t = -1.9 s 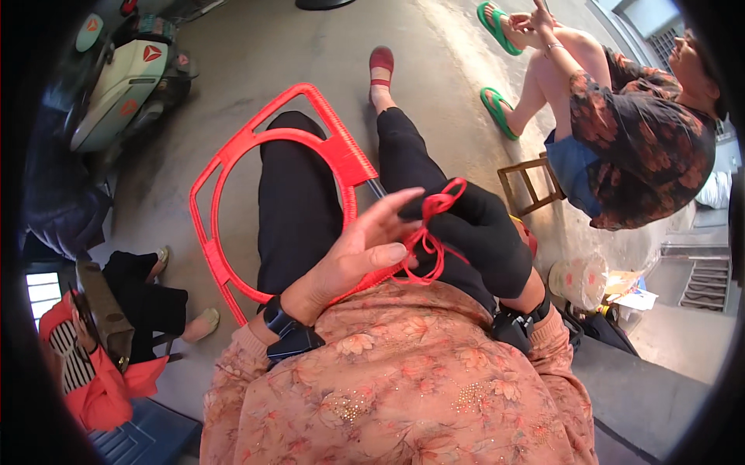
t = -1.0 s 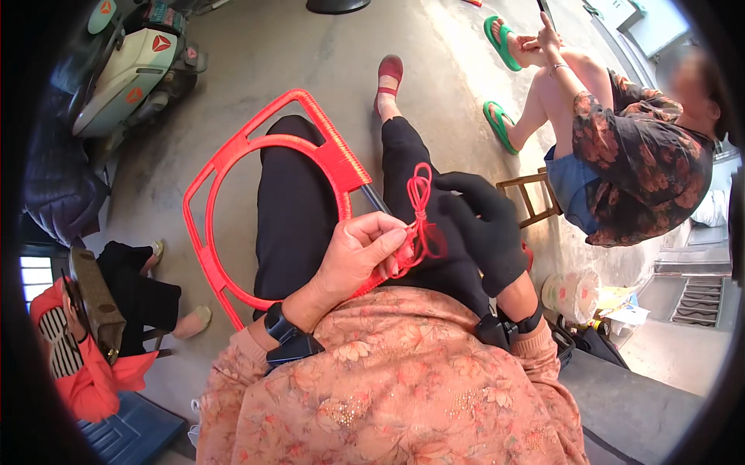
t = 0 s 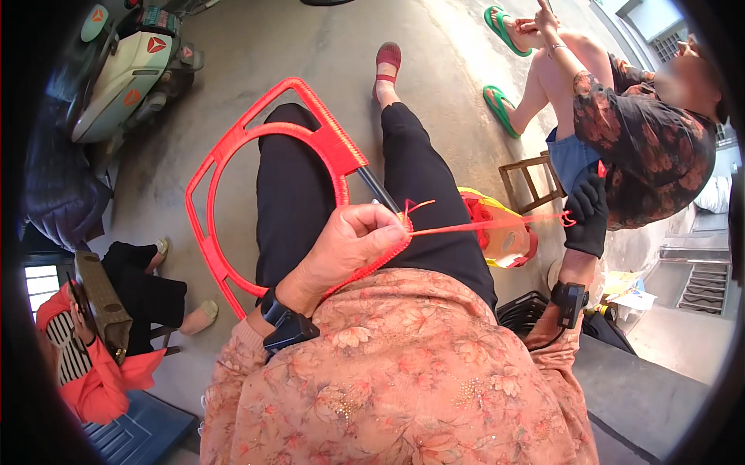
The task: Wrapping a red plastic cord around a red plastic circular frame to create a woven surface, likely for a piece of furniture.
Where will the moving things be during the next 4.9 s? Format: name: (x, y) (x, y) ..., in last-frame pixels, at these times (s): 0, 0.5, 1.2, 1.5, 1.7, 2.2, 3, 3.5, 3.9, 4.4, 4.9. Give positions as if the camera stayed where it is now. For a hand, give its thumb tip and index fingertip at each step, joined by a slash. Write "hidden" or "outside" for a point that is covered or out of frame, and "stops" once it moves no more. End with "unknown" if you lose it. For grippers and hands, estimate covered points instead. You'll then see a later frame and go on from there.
red cord-wrapped frame with circular ring: (279, 203) (286, 202) (280, 203) (282, 203) (283, 203) (287, 199) (285, 201) (284, 204) (276, 203) (279, 204) (168, 65)
red plastic cord bundle: (553, 216) (434, 214) (478, 207) (482, 196) (488, 183) (532, 130) (567, 196) (512, 212) (427, 220) (470, 209) (473, 193)
left hand: (402, 230)/(405, 235) (398, 233)/(405, 225) (396, 230)/(397, 227) (394, 232)/(395, 227) (402, 226)/(404, 202) (411, 260)/(416, 247) (398, 215)/(405, 239) (405, 229)/(405, 244) (385, 217)/(389, 227) (309, 174)/(317, 170) (145, 82)/(176, 45)
right hand: (601, 183)/(595, 183) (444, 229)/(434, 207) (474, 218)/(472, 203) (469, 194)/(462, 190) (472, 184)/(462, 183) (532, 98)/(492, 105) (567, 184)/(559, 184) (511, 212)/(510, 201) (424, 232)/(418, 213) (456, 217)/(452, 217) (458, 198)/(452, 199)

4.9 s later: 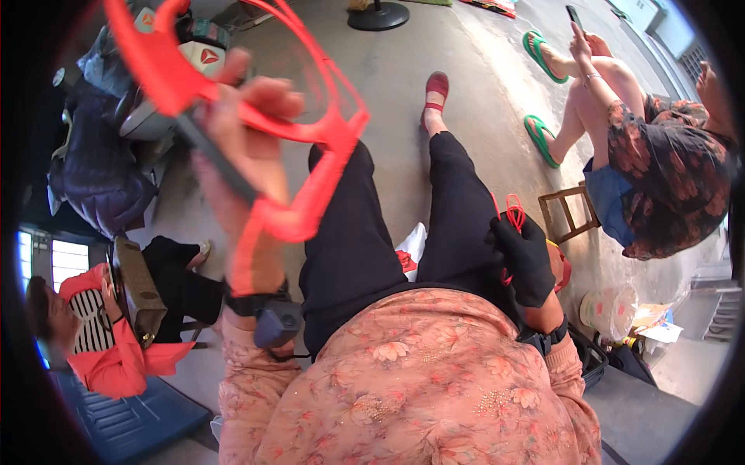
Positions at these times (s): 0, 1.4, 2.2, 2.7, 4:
red cord-wrapped frame with circular ring: (250, 81) (345, 195) (340, 196) (340, 197) (335, 194)
red plastic cord bundle: (513, 221) (353, 266) (347, 271) (341, 295) (371, 260)
left hand: (231, 93)/(256, 63) (348, 291)/(351, 276) (341, 285)/(349, 271) (340, 293)/(346, 278) (336, 287)/(345, 272)
right hand: (499, 225)/(494, 225) (360, 280)/(345, 261) (357, 284)/(342, 267) (360, 282)/(349, 273) (367, 284)/(369, 276)

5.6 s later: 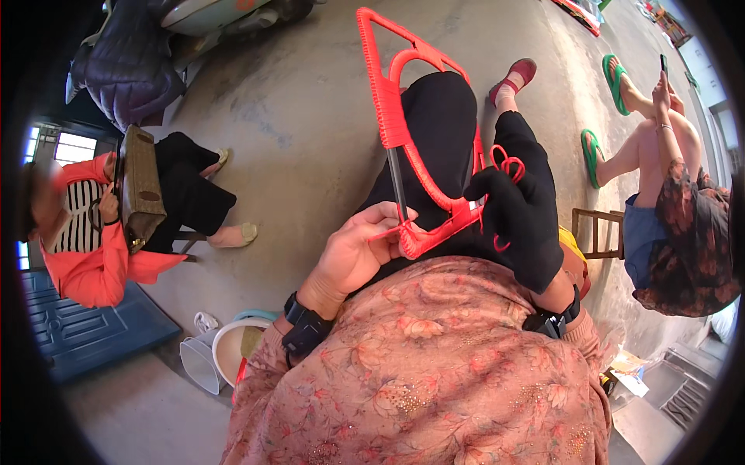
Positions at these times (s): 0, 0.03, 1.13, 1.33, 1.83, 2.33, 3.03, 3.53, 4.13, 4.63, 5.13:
red cord-wrapped frame with circular ring: (426, 130) (427, 129) (574, 49) (623, 60) (416, 138) (375, 158) (380, 158) (388, 160) (403, 159) (411, 158) (411, 160)
red plastic cord bundle: (505, 174) (508, 174) (627, 209) (627, 211) (566, 218) (489, 229) (496, 238) (501, 241) (453, 189) (497, 197) (512, 217)
left hand: (384, 217)/(398, 213) (389, 217)/(404, 213) (569, 58)/(574, 73) (655, 107)/(616, 109) (492, 228)/(491, 227) (470, 244)/(471, 239) (476, 243)/(476, 236) (464, 192)/(460, 205) (493, 226)/(494, 233) (500, 233)/(503, 237) (494, 226)/(493, 236)
right hand: (487, 181)/(478, 182) (491, 181)/(482, 185) (626, 208)/(599, 204) (624, 206)/(598, 200) (562, 218)/(546, 213) (491, 237)/(486, 235) (492, 247)/(485, 243) (497, 252)/(494, 231) (471, 213)/(459, 191) (482, 212)/(467, 184) (514, 216)/(513, 206)

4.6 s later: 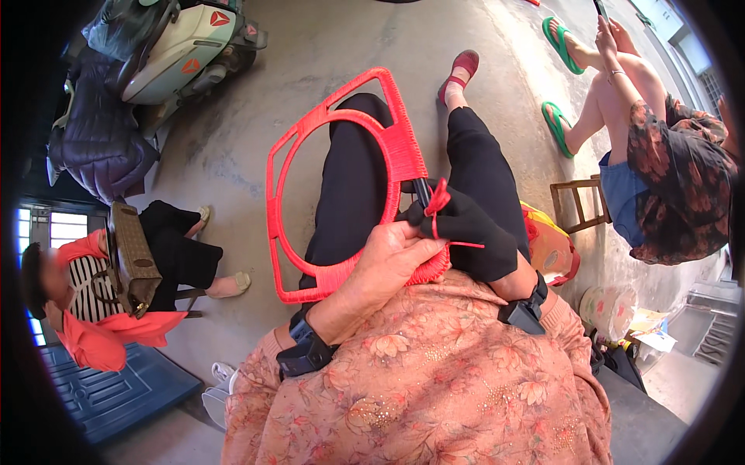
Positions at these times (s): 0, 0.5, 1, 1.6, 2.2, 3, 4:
red plastic cord bundle: (436, 202) (465, 216) (568, 240) (450, 211) (504, 220) (433, 196) (453, 221)
left hand: (444, 237)/(450, 240) (434, 233)/(438, 241) (428, 229)/(436, 236) (427, 233)/(436, 237) (428, 225)/(436, 239) (433, 234)/(440, 234) (422, 224)/(429, 238)
right hand: (422, 221)/(407, 197) (466, 215)/(464, 204) (586, 217)/(581, 212) (444, 221)/(435, 213) (482, 233)/(477, 217) (424, 215)/(418, 207) (461, 232)/(449, 221)

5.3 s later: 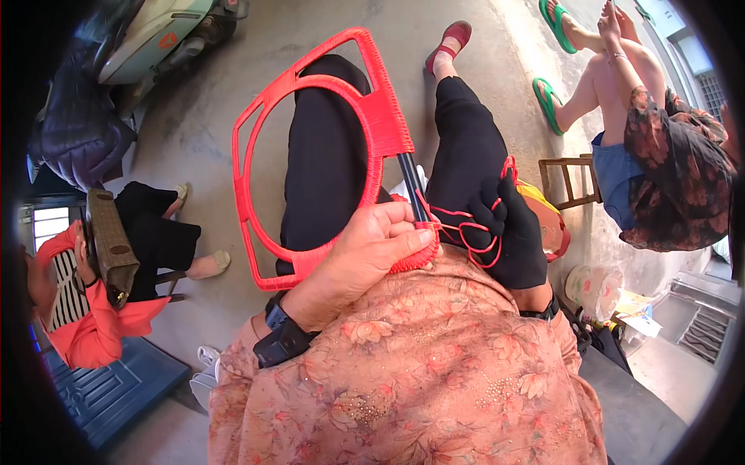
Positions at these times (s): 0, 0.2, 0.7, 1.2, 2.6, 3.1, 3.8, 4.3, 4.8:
red plastic cord bundle: (489, 219) (493, 217) (502, 216) (483, 176) (413, 164) (433, 146) (526, 251) (426, 209) (441, 217)
left hand: (430, 235)/(438, 225) (427, 235)/(435, 229) (431, 234)/(439, 236) (428, 226)/(438, 237) (432, 235)/(442, 236) (423, 230)/(436, 228) (423, 223)/(433, 224) (425, 214)/(432, 227) (427, 220)/(435, 224)
right hand: (510, 182)/(492, 191) (494, 206)/(490, 214) (490, 221)/(491, 219) (495, 157)/(506, 138) (442, 211)/(435, 191) (425, 198)/(421, 188) (512, 213)/(518, 187) (447, 223)/(439, 211) (485, 255)/(482, 235)

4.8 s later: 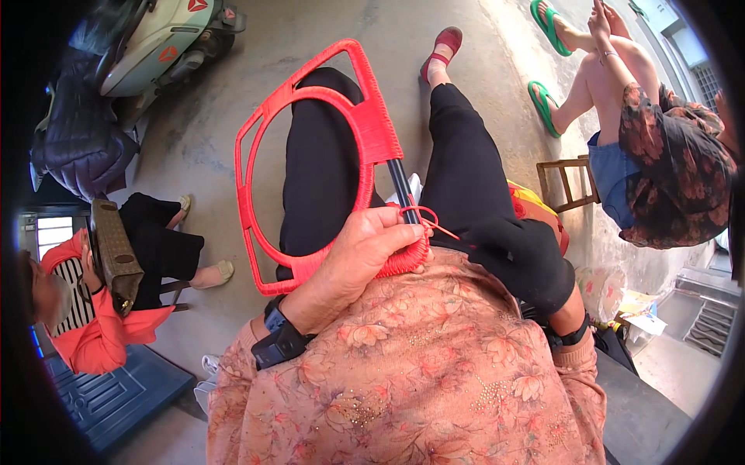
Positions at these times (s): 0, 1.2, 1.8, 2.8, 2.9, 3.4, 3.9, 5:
red plastic cord bundle: (433, 223) (471, 210) (452, 222) (424, 220) (426, 222) (425, 228) hidden (418, 213)
left hand: (419, 226)/(428, 229) (419, 217)/(430, 225) (419, 217)/(428, 230) (421, 234)/(430, 241) (422, 233)/(429, 242) (417, 221)/(424, 231) (415, 222)/(422, 231) (402, 211)/(413, 222)
right hand: (479, 259)/(474, 239) (529, 205)/(518, 230) (533, 208)/(525, 218) (434, 197)/(439, 195) (436, 190)/(439, 186) (427, 211)/(419, 207) (423, 218)/(428, 211) (429, 215)/(417, 189)

